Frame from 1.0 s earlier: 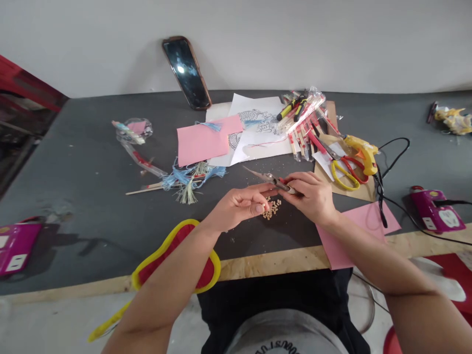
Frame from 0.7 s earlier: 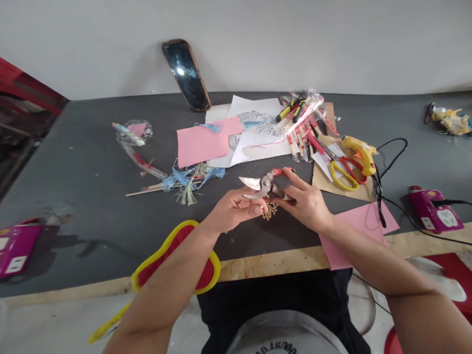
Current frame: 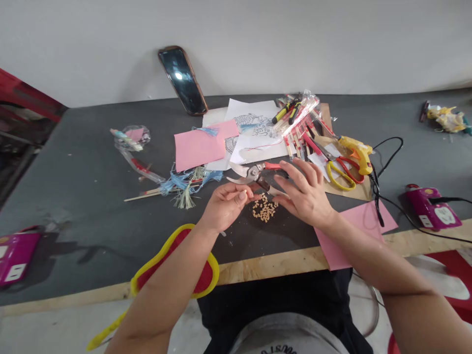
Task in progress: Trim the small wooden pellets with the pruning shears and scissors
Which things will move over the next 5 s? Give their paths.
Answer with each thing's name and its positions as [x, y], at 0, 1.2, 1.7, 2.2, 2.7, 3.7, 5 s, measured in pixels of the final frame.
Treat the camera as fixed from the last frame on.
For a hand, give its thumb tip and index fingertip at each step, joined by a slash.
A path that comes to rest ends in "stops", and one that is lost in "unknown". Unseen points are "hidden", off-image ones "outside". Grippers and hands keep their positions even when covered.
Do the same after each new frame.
red-handled pruning shears: [260, 176] [271, 185] [272, 181] [272, 182] [272, 182] [283, 170] [287, 174]
small wooden pellet: [246, 195] [230, 184] [233, 180] [232, 181] [233, 180] hidden hidden
left hand: [248, 194]/[248, 193] [241, 184]/[243, 182] [242, 183]/[243, 187] [242, 184]/[243, 189] [242, 185]/[244, 189] [260, 201]/[262, 202] [260, 198]/[259, 204]
right hand: [276, 195]/[273, 179] [284, 197]/[273, 192] [288, 195]/[274, 184] [284, 195]/[273, 185] [286, 192]/[279, 188] [287, 183]/[286, 183] [309, 161]/[302, 167]

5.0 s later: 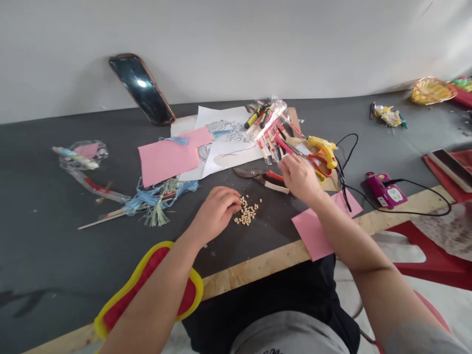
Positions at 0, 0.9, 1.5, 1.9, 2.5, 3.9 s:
scissors with red and yellow handles: [306, 160] [317, 157] [255, 187] [250, 201] [250, 202] [263, 180]
small wooden pellet: hidden [228, 196] [216, 193] [208, 202] [211, 203] hidden
left hand: [239, 204]/[239, 209] [231, 197]/[229, 195] [218, 195]/[214, 191] [222, 202]/[215, 178] [226, 203]/[209, 180] [237, 201]/[249, 198]
right hand: [282, 162]/[277, 168] [309, 156]/[311, 143] [245, 202]/[251, 180] [246, 210]/[246, 192] [243, 214]/[244, 192] [255, 189]/[258, 173]

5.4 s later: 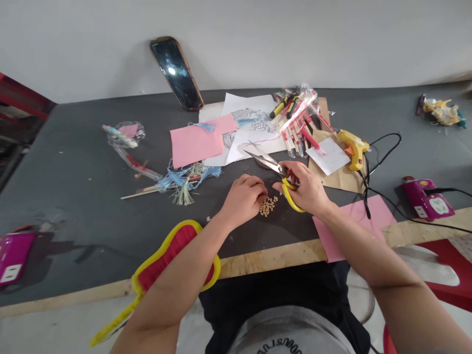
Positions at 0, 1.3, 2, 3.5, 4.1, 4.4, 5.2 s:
scissors with red and yellow handles: [284, 175] [273, 185] [272, 185] [272, 186] [273, 187] [286, 172] [283, 174]
left hand: [263, 195]/[266, 198] [237, 178]/[234, 175] [244, 180]/[235, 170] [245, 181]/[236, 171] [246, 181]/[237, 172] [254, 192]/[250, 186] [254, 211]/[256, 214]
right hand: [276, 183]/[278, 168] [265, 197]/[269, 179] [268, 193]/[269, 176] [267, 196]/[267, 177] [267, 194]/[267, 178] [275, 182]/[280, 166] [274, 183]/[279, 167]

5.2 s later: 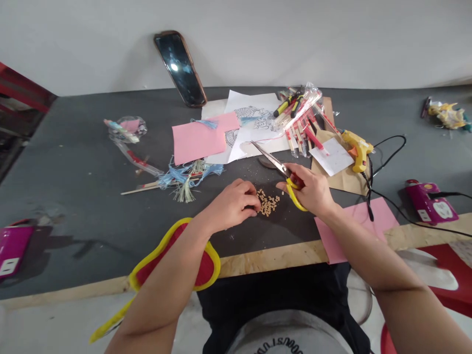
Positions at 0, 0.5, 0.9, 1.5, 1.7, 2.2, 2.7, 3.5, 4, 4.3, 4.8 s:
scissors with red and yellow handles: [286, 174] [286, 174] [282, 181] [279, 182] [280, 181] [274, 187] [274, 186] [277, 188] [287, 173] stops
left hand: [256, 210]/[258, 213] [260, 198]/[258, 201] [239, 177]/[237, 174] [238, 175]/[234, 177] [241, 177]/[236, 176] [241, 178]/[236, 176] [243, 179]/[236, 173] [246, 181]/[234, 165] [253, 191]/[257, 191] [248, 194]/[257, 195] [258, 194]/[262, 195]
right hand: [278, 183]/[282, 167] [278, 184]/[281, 169] [274, 194]/[276, 176] [272, 192]/[274, 177] [272, 191]/[275, 177] [269, 197]/[269, 181] [269, 196]/[270, 181] [271, 195]/[271, 181] [279, 183]/[282, 171] stops

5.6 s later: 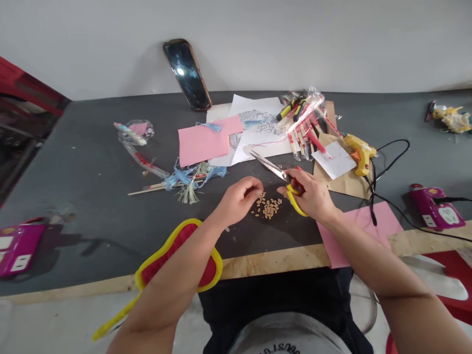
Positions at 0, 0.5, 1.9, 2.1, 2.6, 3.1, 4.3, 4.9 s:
scissors with red and yellow handles: [286, 179] [281, 188] [279, 189] [279, 189] [279, 191] [278, 188] [285, 185] [288, 181]
left hand: [261, 191]/[262, 194] [247, 181]/[240, 176] [255, 185]/[235, 177] [255, 186]/[234, 177] [254, 184]/[232, 179] [252, 184]/[231, 172] [258, 187]/[244, 178] [254, 199]/[258, 203]
right hand: [278, 188]/[282, 176] [272, 201]/[276, 183] [273, 197]/[276, 182] [273, 197]/[275, 183] [275, 194]/[277, 185] [269, 200]/[277, 181] [275, 193]/[280, 182] [278, 190]/[283, 178]

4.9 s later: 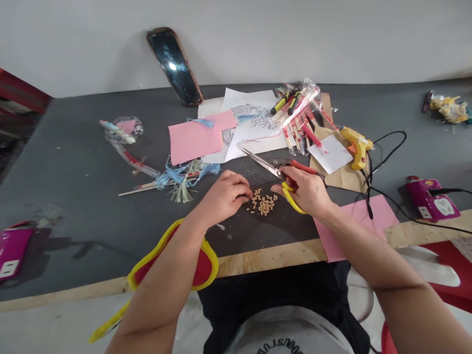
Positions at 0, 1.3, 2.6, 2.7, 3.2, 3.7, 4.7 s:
scissors with red and yellow handles: [282, 177] [279, 180] [272, 185] [272, 185] [272, 185] [273, 184] [288, 171]
left hand: [249, 196]/[253, 199] [236, 174]/[233, 178] [243, 182]/[233, 167] [243, 182]/[233, 168] [244, 181]/[232, 169] [244, 180]/[230, 171] [249, 191]/[260, 192]
right hand: [272, 186]/[278, 174] [270, 188]/[275, 177] [268, 191]/[270, 176] [269, 191]/[270, 176] [269, 191]/[269, 176] [268, 192]/[269, 177] [278, 178]/[283, 166]

